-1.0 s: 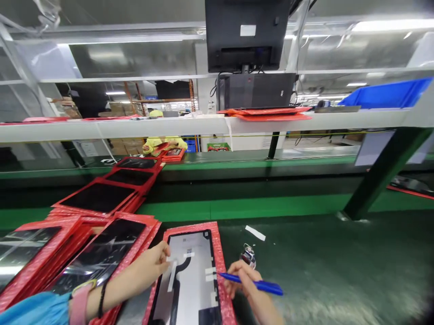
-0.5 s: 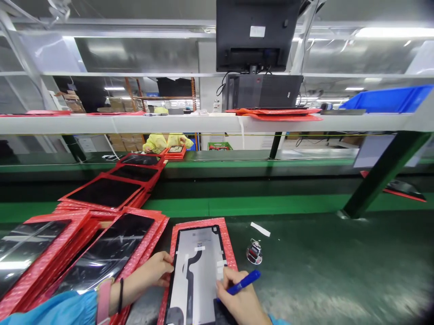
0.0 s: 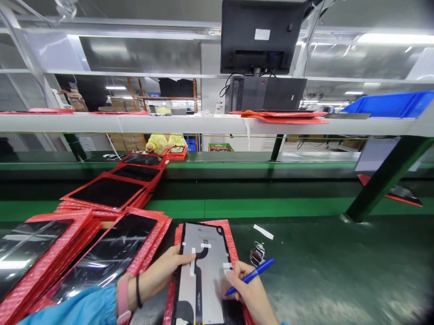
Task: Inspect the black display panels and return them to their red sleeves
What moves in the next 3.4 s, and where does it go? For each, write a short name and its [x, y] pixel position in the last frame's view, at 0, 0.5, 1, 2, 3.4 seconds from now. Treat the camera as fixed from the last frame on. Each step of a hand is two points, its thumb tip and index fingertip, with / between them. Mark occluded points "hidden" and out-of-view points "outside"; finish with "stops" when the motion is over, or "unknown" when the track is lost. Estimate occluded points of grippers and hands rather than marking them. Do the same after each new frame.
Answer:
blue pen: [250, 277] [299, 244] [262, 226] [258, 247] [255, 246]
black display panel: [202, 274] [215, 232] [204, 217] [198, 218] [208, 218]
left hand: [197, 260]/[194, 253] [205, 209]/[202, 195] [193, 198]/[186, 185] [181, 206]/[173, 191] [199, 238]/[206, 238]
right hand: [224, 269]/[236, 285] [271, 215]/[263, 217] [236, 211]/[232, 209] [227, 228]/[223, 224] [237, 240]/[230, 210]

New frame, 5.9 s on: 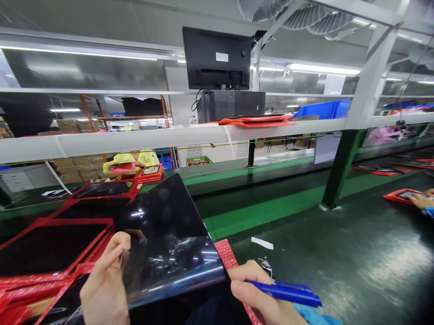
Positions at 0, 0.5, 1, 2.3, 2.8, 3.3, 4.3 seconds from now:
blue pen: [279, 292] [262, 304] [248, 280] [295, 263] [288, 244] [279, 238] [278, 235]
black display panel: [173, 262] [185, 265] [185, 264] [222, 272] [236, 269] [230, 268] [228, 270]
left hand: [122, 241]/[123, 251] [129, 253]/[142, 246] [139, 254]/[142, 232] unknown
right hand: [231, 279]/[227, 285] [221, 317]/[216, 268] [215, 312]/[229, 230] [264, 237]/[273, 236] [259, 227]/[266, 221] [247, 223]/[254, 216] [248, 223]/[253, 214]

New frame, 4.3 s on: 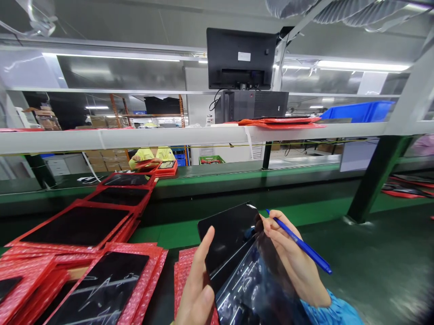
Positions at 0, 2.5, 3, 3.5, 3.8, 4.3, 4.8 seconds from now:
blue pen: [299, 242] [331, 259] [299, 262] [296, 275] [290, 316] [279, 316] [272, 322]
black display panel: [245, 269] [259, 270] [218, 295] [219, 309] [220, 312] [220, 311] [211, 316]
red bubble sleeve: [186, 280] [186, 280] [186, 280] [186, 280] [230, 307] [223, 311] [219, 315]
right hand: [266, 226]/[272, 217] [300, 243]/[322, 222] [277, 249]/[274, 239] [280, 265]/[274, 257] [267, 300]/[258, 290] [260, 319]/[254, 304] [251, 317]/[247, 312]

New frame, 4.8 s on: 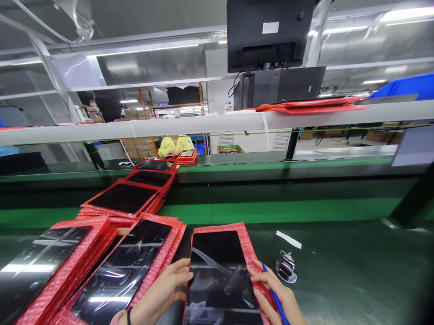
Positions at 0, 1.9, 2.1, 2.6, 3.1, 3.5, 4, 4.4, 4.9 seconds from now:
blue pen: [275, 296] [287, 322] [282, 322] [291, 313] [290, 303] [327, 273] [311, 243] [297, 246] [302, 252]
black display panel: [220, 278] [130, 272] stops
red bubble sleeve: [223, 274] [135, 270] stops
black display panel: hidden [226, 289] [226, 289] [227, 286] [228, 282] [231, 258] [228, 226] [221, 221] [224, 225]
left hand: [195, 275]/[194, 267] [125, 246]/[123, 239] [156, 247]/[151, 231] [198, 285]/[200, 268] [220, 275]/[220, 259] [216, 233]/[213, 218] [209, 207]/[200, 193] [204, 208]/[195, 192] [210, 216]/[197, 198]
right hand: [255, 288]/[252, 283] [247, 307]/outside [246, 309]/outside [249, 298]/[265, 312] [256, 287]/[259, 302] [297, 245]/[280, 242] [272, 224]/[264, 215] [256, 237]/[254, 216] [257, 226]/[264, 239]

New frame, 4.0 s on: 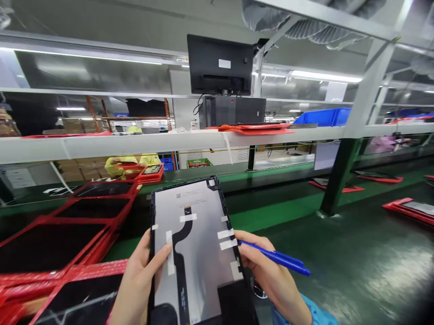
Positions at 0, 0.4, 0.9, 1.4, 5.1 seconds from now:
blue pen: [275, 256] [265, 261] [269, 268] [272, 271] [267, 281]
black display panel: [197, 257] [189, 252] [192, 258] [192, 258] [172, 259]
left hand: [174, 239]/[164, 221] [167, 241]/[157, 222] [175, 252]/[159, 229] [171, 248]/[161, 226] unknown
right hand: [241, 244]/[233, 235] [227, 263]/[224, 237] [227, 250]/[235, 262] [234, 253]/[227, 246] [230, 269]/[222, 258]

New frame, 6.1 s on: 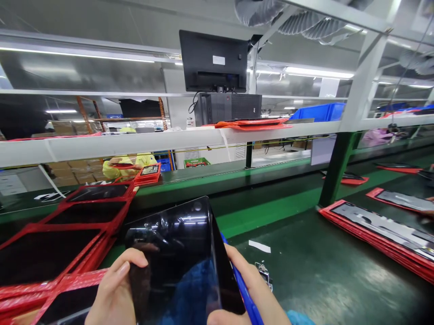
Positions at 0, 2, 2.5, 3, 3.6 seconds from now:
blue pen: [243, 289] [262, 242] [261, 235] [266, 234] [271, 233]
black display panel: [182, 266] [220, 266] [220, 266] [216, 271] [220, 276]
right hand: [209, 317]/[209, 239] [238, 233]/[247, 229] [238, 230]/[243, 218] [243, 229]/[248, 217] [245, 230]/[249, 215]

